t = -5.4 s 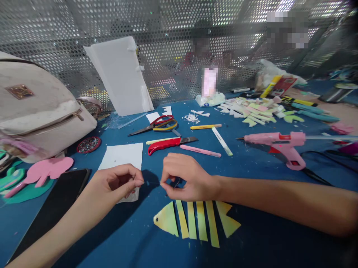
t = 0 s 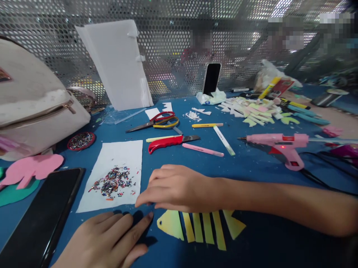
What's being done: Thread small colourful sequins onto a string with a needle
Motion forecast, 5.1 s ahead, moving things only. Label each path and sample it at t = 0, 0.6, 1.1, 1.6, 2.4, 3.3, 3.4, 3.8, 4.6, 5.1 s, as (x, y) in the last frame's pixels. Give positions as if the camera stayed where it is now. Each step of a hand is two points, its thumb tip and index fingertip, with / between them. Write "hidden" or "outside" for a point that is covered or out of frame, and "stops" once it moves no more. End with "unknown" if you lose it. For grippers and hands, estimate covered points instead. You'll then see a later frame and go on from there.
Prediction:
left hand: (146, 247)/(150, 220) (145, 245)/(151, 220) (143, 245)/(153, 217) (144, 242)/(153, 216) (143, 244)/(151, 217) (141, 246)/(150, 221) (142, 246)/(149, 221) (143, 244)/(149, 217) (140, 244)/(150, 218) (139, 240)/(150, 211)
right hand: (154, 205)/(139, 202) (147, 203)/(123, 200) (173, 178)/(148, 177) (169, 171)/(156, 172) (159, 186)/(154, 189) (162, 182)/(165, 184) (162, 181)/(166, 185) (162, 181)/(165, 184) (166, 180)/(168, 176) (164, 176)/(168, 178)

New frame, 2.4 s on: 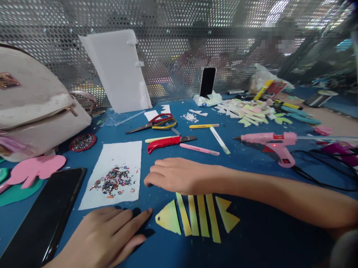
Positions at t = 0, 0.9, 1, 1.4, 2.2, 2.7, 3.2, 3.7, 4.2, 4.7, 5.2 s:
thin needle with clear string: hidden hidden hidden hidden hidden hidden hidden hidden (182, 184) (184, 179) (185, 175)
left hand: (142, 236)/(149, 213) (140, 238)/(148, 216) (141, 238)/(148, 216) (142, 236)/(148, 212) (139, 237)/(149, 213) (138, 233)/(149, 207) (142, 232)/(156, 199) (137, 214)/(152, 189) (146, 184)/(160, 166) (160, 188)/(160, 190) (161, 188)/(163, 194)
right hand: (158, 183)/(152, 187) (160, 180)/(163, 182) (160, 180)/(164, 183) (160, 179)/(163, 182) (164, 178)/(167, 175) (162, 175)/(166, 177) (160, 175)/(164, 177) (166, 175)/(160, 179) (163, 170)/(159, 168) (166, 160)/(169, 160) (172, 163)/(176, 163)

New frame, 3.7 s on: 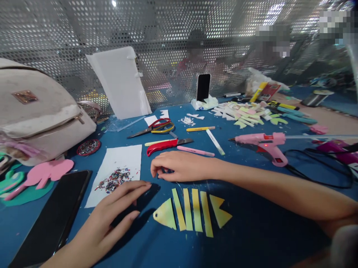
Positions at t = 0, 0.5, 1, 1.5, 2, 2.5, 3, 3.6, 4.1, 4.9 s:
thin needle with clear string: hidden (177, 183) (179, 178) (180, 175) (166, 184) (167, 185) stops
left hand: (136, 210)/(149, 188) (144, 182)/(157, 166) (158, 187)/(158, 189) (159, 187)/(161, 192) (156, 189)/(154, 185) stops
right hand: (163, 175)/(158, 179) (160, 170)/(156, 168) (163, 160)/(165, 161) (168, 163)/(171, 163) (173, 179)/(176, 183) (173, 181)/(175, 184) stops

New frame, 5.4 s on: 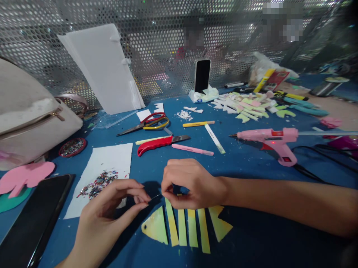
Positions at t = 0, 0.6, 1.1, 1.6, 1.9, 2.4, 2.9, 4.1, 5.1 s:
thin needle with clear string: (156, 197) (157, 197) (157, 198) (157, 198) (156, 200) (155, 206) (155, 209) (155, 208) (160, 196)
left hand: (142, 200)/(141, 192) (143, 202)/(143, 194) (142, 202)/(142, 194) (142, 202)/(143, 194) (141, 202)/(142, 192) (143, 204)/(145, 194) (145, 206)/(145, 195) (146, 207)/(145, 194) (152, 200)/(159, 204)
right hand: (164, 191)/(168, 195) (164, 191)/(168, 197) (165, 192)/(169, 197) (164, 192)/(168, 197) (162, 193)/(166, 198) (158, 201)/(159, 201) (157, 203)/(159, 202) (156, 204)/(159, 201) (160, 186)/(161, 190)

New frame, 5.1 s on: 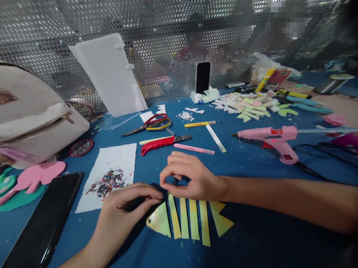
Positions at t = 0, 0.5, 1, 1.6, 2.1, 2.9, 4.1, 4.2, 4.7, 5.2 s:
thin needle with clear string: (163, 191) (159, 194) (159, 196) (161, 198) (162, 199) (160, 192) (160, 197) (159, 197) (157, 201) (156, 200)
left hand: (156, 196)/(162, 199) (152, 193)/(158, 197) (153, 194)/(159, 198) (155, 195)/(161, 200) (157, 196)/(161, 202) (155, 197)/(156, 204) (155, 194)/(156, 198) (155, 194)/(155, 200) (156, 199)/(150, 202) (157, 198)/(150, 203)
right hand: (163, 182)/(164, 186) (162, 188)/(163, 191) (163, 191)/(164, 192) (161, 193)/(165, 193) (160, 194)/(165, 193) (163, 182)/(164, 185) (161, 192)/(165, 192) (161, 192)/(166, 193) (160, 193)/(163, 198) (160, 191)/(163, 195)

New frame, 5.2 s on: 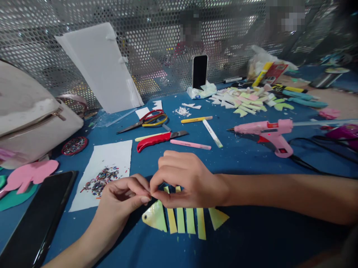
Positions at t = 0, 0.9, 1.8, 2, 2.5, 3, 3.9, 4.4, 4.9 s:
thin needle with clear string: (151, 196) (152, 195) (154, 192) (153, 193) (155, 199) (156, 201) (154, 192) (163, 174) (168, 170)
left hand: (152, 194)/(145, 199) (152, 193)/(149, 197) (153, 190)/(148, 197) (152, 190)/(147, 198) (155, 195)/(150, 201) (159, 198)/(150, 210) (149, 189)/(144, 203) (138, 185)/(138, 182) (133, 189)/(131, 194)
right hand: (154, 187)/(158, 191) (151, 189)/(159, 191) (157, 195)/(157, 193) (157, 196)/(158, 194) (155, 200)/(158, 196) (156, 194)/(159, 199) (154, 191)/(166, 193) (156, 168)/(168, 179) (157, 161)/(168, 174)

